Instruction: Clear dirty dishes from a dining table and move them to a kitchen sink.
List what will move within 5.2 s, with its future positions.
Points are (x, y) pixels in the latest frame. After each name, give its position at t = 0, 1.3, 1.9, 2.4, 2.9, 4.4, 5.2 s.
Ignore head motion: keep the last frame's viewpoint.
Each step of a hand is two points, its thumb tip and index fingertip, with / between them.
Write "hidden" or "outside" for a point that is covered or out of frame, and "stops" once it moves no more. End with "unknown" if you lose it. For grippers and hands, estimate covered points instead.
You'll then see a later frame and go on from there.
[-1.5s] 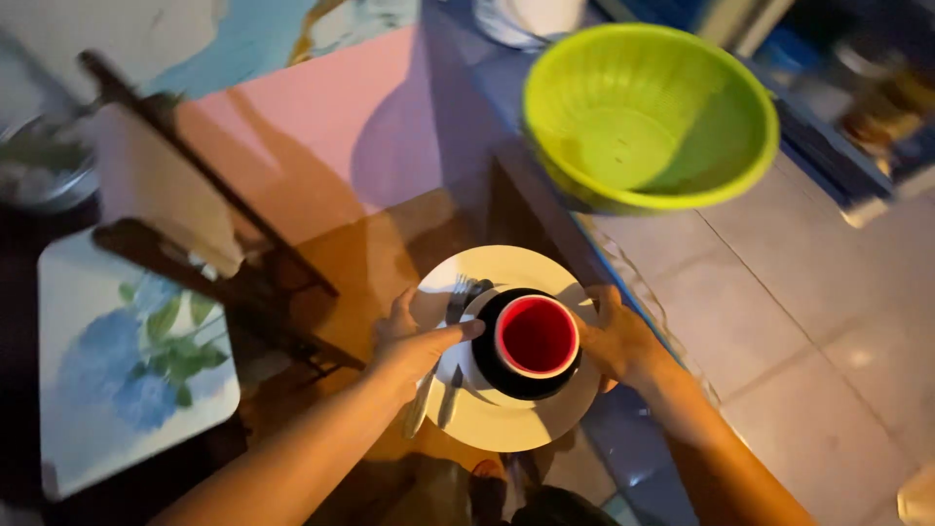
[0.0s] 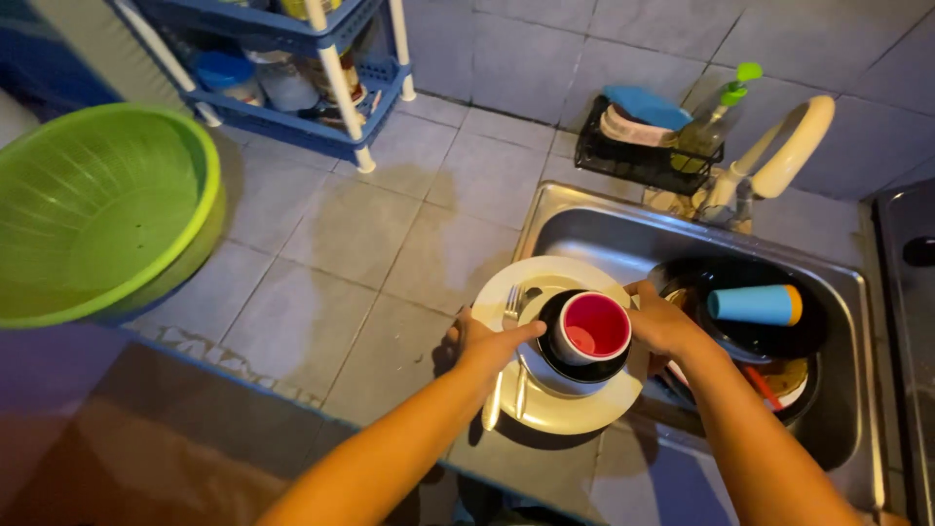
stack of white plates with black bowl, red-lined cup and cutlery: (564, 345) (591, 289) (577, 300) (582, 297) (582, 314) stops
left hand: (542, 328)/(479, 310) (577, 277)/(515, 288) (561, 283)/(505, 298) (543, 279)/(519, 295) (521, 277)/(517, 278) outside outside
right hand: (602, 310)/(628, 291) (601, 240)/(618, 254) (589, 254)/(606, 279) (613, 247)/(618, 260) (615, 223)/(616, 210) outside outside

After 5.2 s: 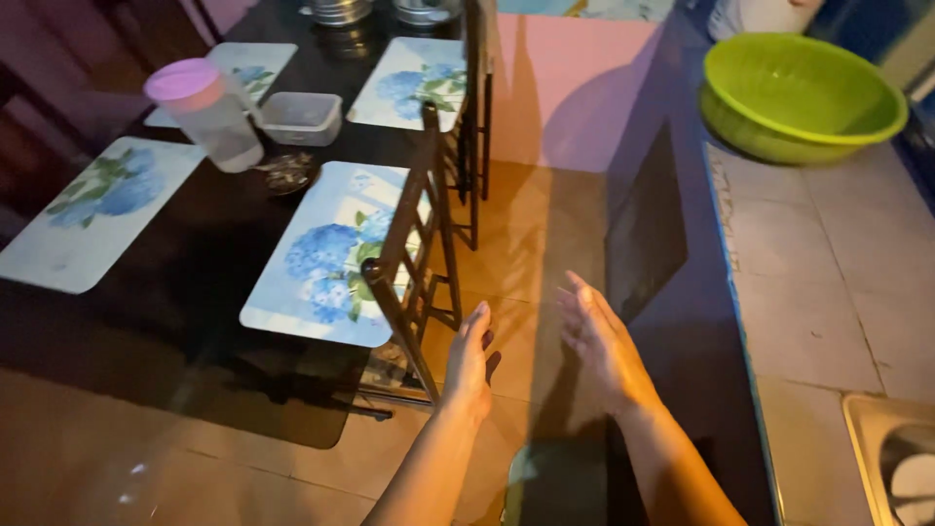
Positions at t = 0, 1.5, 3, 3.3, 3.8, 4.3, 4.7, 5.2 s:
small dark bowl of food scraps: (288, 172) (288, 172) (288, 172) (288, 172) (301, 117) (309, 110) (310, 64) (288, 21)
left hand: (483, 310)/(485, 304) (229, 257)/(252, 254) (316, 157)/(329, 159) (322, 155)/(333, 160) (330, 162)/(336, 157) (350, 161)/(354, 156) (368, 132)/(372, 127) (378, 125)/(382, 127)
right hand: (593, 294)/(572, 276) (274, 217)/(274, 223) (342, 128)/(341, 134) (383, 155)/(393, 155) (392, 172)/(398, 174) (408, 177)/(410, 175) (417, 135)/(417, 132) (416, 100)/(416, 102)

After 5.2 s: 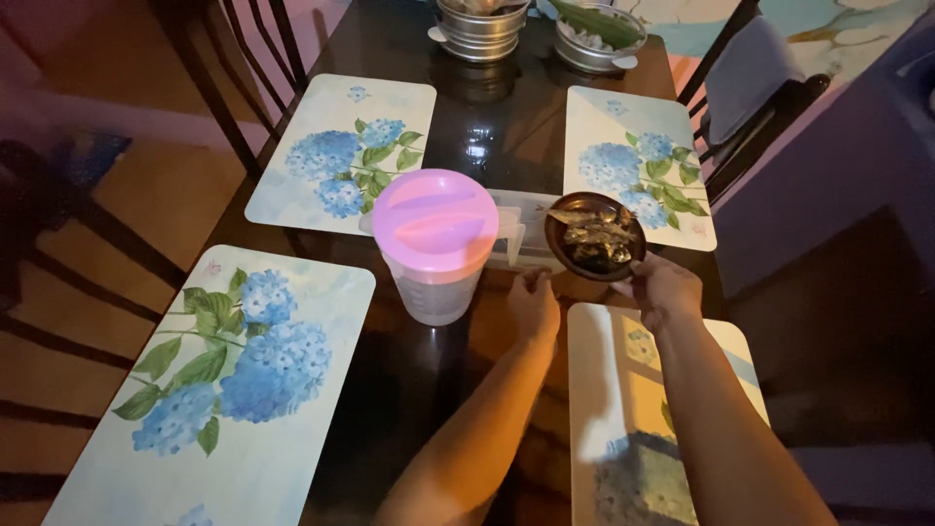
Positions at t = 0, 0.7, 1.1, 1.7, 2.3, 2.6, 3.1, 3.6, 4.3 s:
small dark bowl of food scraps: (595, 235) (528, 213) (516, 196) (516, 196) (516, 196) (516, 196) (516, 196) hidden hidden
clear pitcher with pink lid: (435, 247) (435, 247) (435, 247) (445, 239) (516, 262) (537, 260) stops
left hand: (545, 274)/(543, 271) (520, 302)/(519, 303) (448, 329)/(444, 324) (393, 257)/(404, 249) (459, 276)/(464, 267) (476, 273)/(480, 262) (469, 282)/(475, 273) (531, 381)/(538, 370) outside
right hand: (641, 261)/(630, 257) (569, 238)/(570, 231) (584, 230)/(585, 227) (566, 211)/(544, 192) (640, 248)/(616, 227) (660, 237)/(636, 216) (679, 268)/(656, 246) (765, 424)/(719, 378) outside

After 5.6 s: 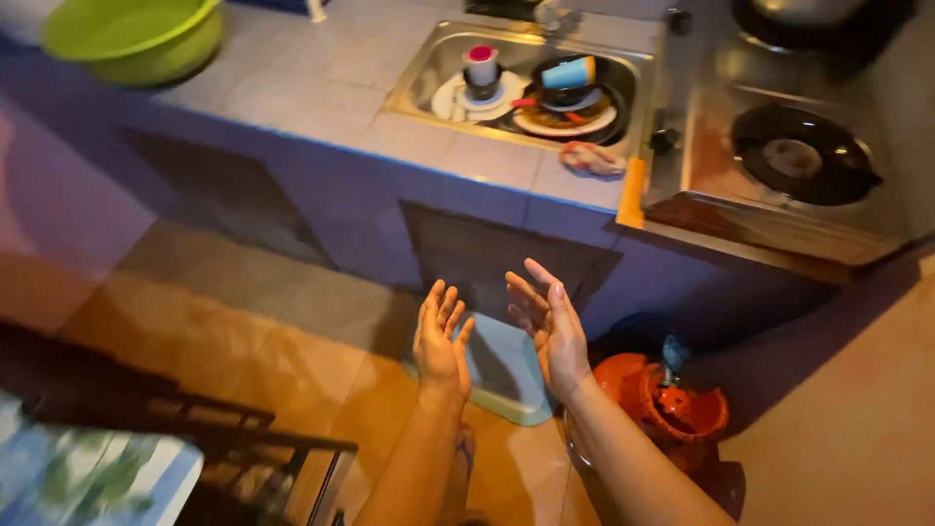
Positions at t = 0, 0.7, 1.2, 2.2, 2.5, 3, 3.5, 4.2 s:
red and white patterned cloth: (592, 159) (592, 159) (658, 173) (634, 198) (602, 225) (524, 275) (400, 361) outside
left hand: (425, 303)/(440, 285) (597, 180)/(600, 175) (641, 164)/(641, 141) (627, 194)/(621, 199) (591, 225)/(589, 230) (513, 286)/(511, 283) (396, 382)/(378, 375) outside
right hand: (560, 285)/(531, 264) (698, 194)/(669, 183) (712, 174)/(685, 169) (639, 201)/(637, 203) (607, 232)/(604, 230) (541, 291)/(532, 278) (417, 378)/(402, 381) outside

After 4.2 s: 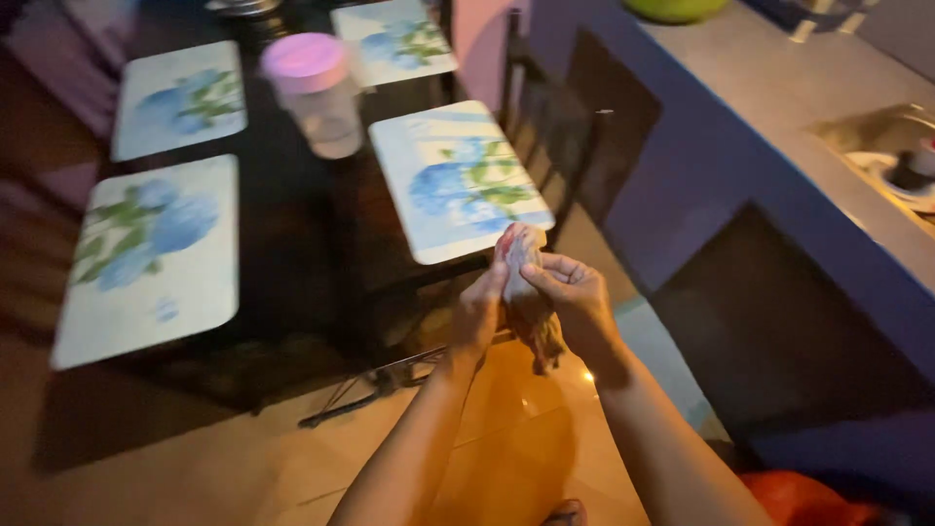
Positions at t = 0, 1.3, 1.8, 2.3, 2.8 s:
red and white patterned cloth: (527, 289) (296, 253) (289, 222) (277, 192) (239, 141)
left hand: (491, 268)/(516, 268) (282, 260)/(339, 262) (255, 214)/(285, 210) (247, 184)/(248, 183) (241, 171)/(212, 135)
right hand: (532, 268)/(527, 262) (313, 202)/(313, 207) (354, 194)/(339, 167) (345, 194)/(344, 169) (333, 141)/(333, 147)

